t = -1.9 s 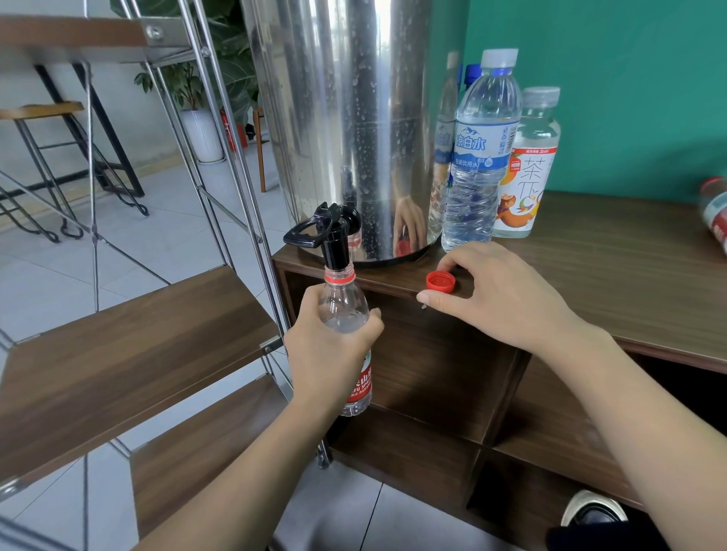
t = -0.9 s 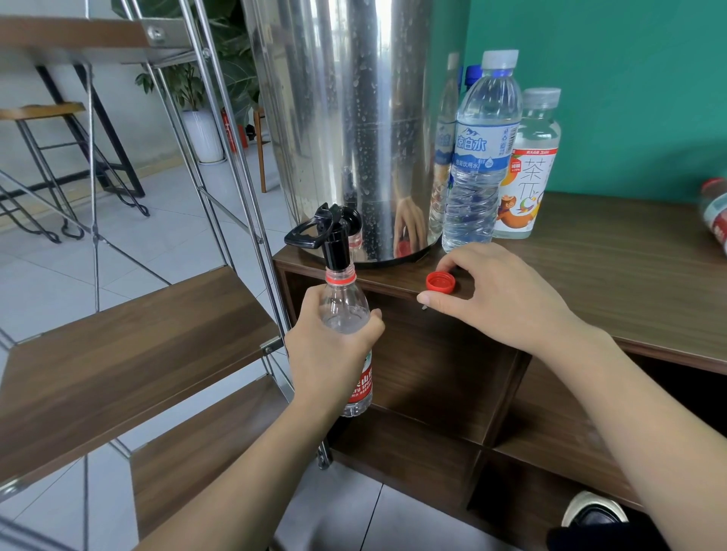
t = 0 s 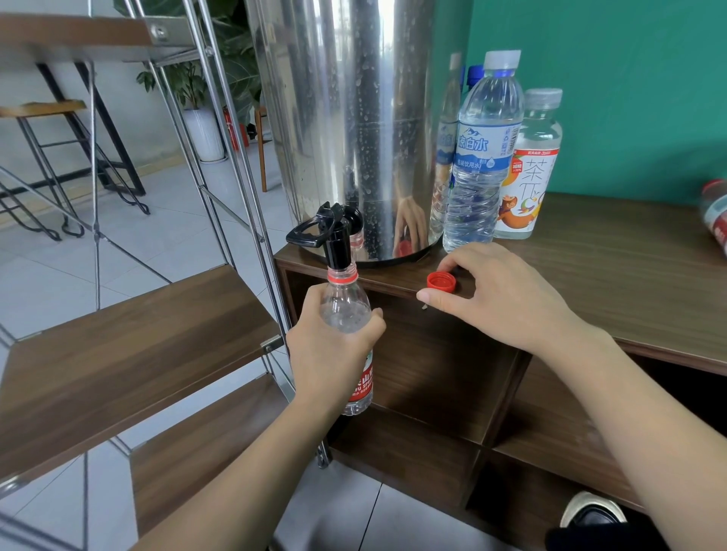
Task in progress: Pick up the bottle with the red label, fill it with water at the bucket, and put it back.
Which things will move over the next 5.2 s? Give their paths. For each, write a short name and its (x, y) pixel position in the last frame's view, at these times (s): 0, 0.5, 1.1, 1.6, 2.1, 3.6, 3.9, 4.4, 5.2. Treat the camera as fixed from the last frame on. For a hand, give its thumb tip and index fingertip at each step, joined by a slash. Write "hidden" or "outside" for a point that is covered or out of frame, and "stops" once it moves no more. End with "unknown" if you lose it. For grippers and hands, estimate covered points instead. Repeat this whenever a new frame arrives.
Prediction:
clear bottle with red label: (349, 342) (349, 342) (349, 342) (349, 342) (349, 341) (349, 333) (347, 332) (349, 344) (357, 367)
red bottle cap: (441, 281) (441, 281) (441, 281) (441, 281) (441, 281) (441, 281) (441, 281) (443, 279) (382, 299)
black tap lever: (307, 233) (307, 233) (307, 233) (307, 233) (307, 233) (315, 204) (327, 184) stops
left hand: (379, 309)/(349, 295) (381, 310)/(350, 293) (380, 309)/(349, 293) (381, 310)/(349, 293) (381, 311)/(352, 295) (380, 307)/(349, 288) (379, 307)/(349, 289) (382, 317)/(351, 300) (398, 354)/(368, 324)
right hand: (420, 293)/(440, 280) (422, 291)/(440, 279) (420, 293)/(441, 282) (420, 294)/(440, 282) (404, 269)/(418, 243) (312, 194)/(334, 204) (380, 183)/(377, 198) (420, 293)/(436, 280) (380, 323)/(368, 282)

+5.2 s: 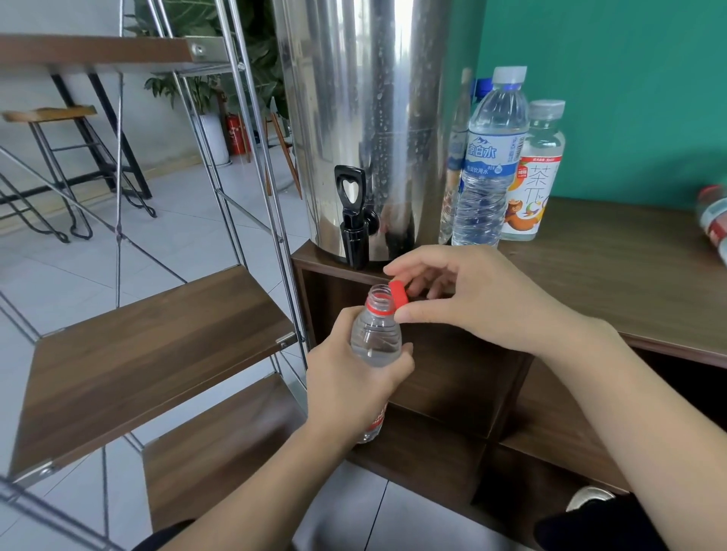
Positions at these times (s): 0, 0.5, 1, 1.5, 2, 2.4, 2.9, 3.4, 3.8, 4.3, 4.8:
clear bottle with red label: (374, 359) (400, 369) (408, 377) (436, 387) (481, 333) (549, 202) (582, 188) (576, 188) (547, 173) stops
red bottle cap: (398, 295) (419, 305) (433, 319) (461, 324) (484, 240) (566, 83) (602, 77) (610, 74) (574, 71) stops
clear bottle with red label: (714, 218) (714, 218) (714, 218) (714, 218) (714, 218) (714, 218) (714, 218) (714, 218) (714, 218) (714, 218) outside
left hand: (412, 346)/(384, 319) (440, 362)/(412, 330) (448, 375)/(422, 340) (473, 388)/(444, 355) (508, 313)/(483, 287) (602, 164)/(577, 138) (615, 204)/(576, 163) (501, 282)/(484, 281) stops
right hand: (398, 316)/(386, 278) (400, 322)/(420, 308) (440, 331)/(419, 311) (430, 326)/(483, 333) (552, 288)/(551, 275) (612, 293)/(604, 275) (610, 289)/(606, 268) (542, 276)/(550, 249) (536, 252)/(547, 260) (537, 246)/(553, 255) (652, 245)/(682, 236)

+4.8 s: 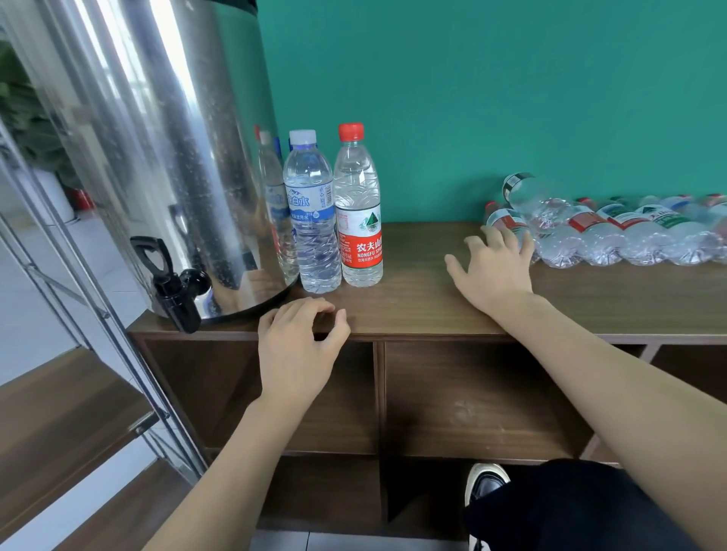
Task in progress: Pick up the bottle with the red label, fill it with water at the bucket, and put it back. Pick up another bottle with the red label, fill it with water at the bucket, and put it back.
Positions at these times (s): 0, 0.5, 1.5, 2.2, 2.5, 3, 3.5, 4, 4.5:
clear bottle with red label: (504, 224) (464, 226) (400, 275) (341, 307) (312, 339) (227, 401) (212, 436) (203, 449) (234, 429)
red bottle cap: (492, 208) (457, 205) (419, 233) (405, 254) (392, 274) (284, 326) (272, 356) (267, 350) (298, 305)
left hand: (338, 314)/(330, 316) (337, 318)/(330, 318) (368, 311)/(345, 279) (324, 355)/(296, 311) (294, 390)/(259, 345) (273, 393)/(241, 346) (259, 411)/(245, 369) (246, 415)/(245, 383) (262, 402)/(233, 378)
right hand: (452, 256)/(472, 245) (445, 258)/(459, 244) (410, 276)/(398, 269) (397, 266)/(406, 245) (372, 264)/(366, 264) (254, 329)/(276, 337) (248, 342)/(263, 358) (267, 361)/(245, 347) (285, 319)/(297, 302)

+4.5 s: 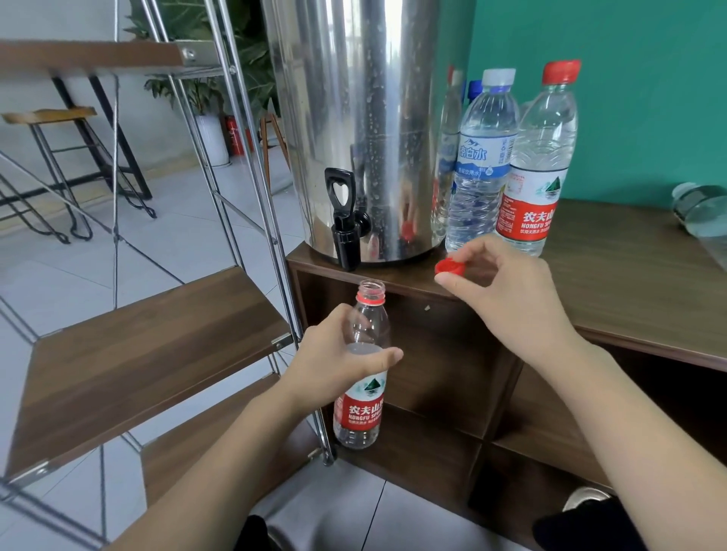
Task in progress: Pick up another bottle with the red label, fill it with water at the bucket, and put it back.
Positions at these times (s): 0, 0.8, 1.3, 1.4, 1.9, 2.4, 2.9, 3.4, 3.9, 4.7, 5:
clear bottle with red label: (363, 369) (359, 343) (356, 343) (356, 342) (356, 339) stops
red bottle cap: (450, 267) (457, 282) (457, 282) (457, 282) (457, 282) (457, 282) (461, 272) stops
black tap lever: (341, 191) (340, 189) (338, 191) (336, 193) (330, 231) (323, 234) stops
left hand: (399, 353)/(371, 323) (388, 316)/(356, 292) (388, 313)/(355, 289) (387, 313)/(356, 290) (387, 313)/(360, 288) (386, 314)/(364, 298) (386, 308)/(364, 295) stops
right hand: (438, 278)/(453, 263) (351, 186)/(357, 164) (335, 180)/(340, 184) (337, 185)/(336, 181) (360, 240)/(359, 216) (450, 265)/(449, 260) (448, 279)/(462, 266) (445, 277)/(457, 273) stops

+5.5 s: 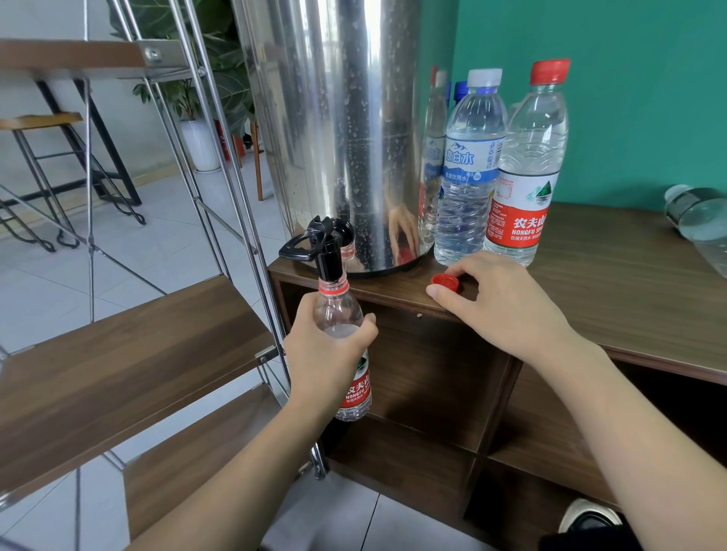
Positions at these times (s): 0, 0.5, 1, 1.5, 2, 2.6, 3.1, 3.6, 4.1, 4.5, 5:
red bottle cap: (445, 282) (446, 282) (442, 286) (440, 286) (440, 286) (440, 286) (440, 287) (439, 286) (436, 291) stops
right hand: (432, 285)/(446, 284) (431, 285)/(446, 282) (429, 289)/(440, 284) (427, 291)/(438, 284) (427, 290)/(437, 284) (427, 290)/(437, 283) (428, 290)/(439, 283) (427, 290)/(438, 282) (425, 299)/(433, 288) stops

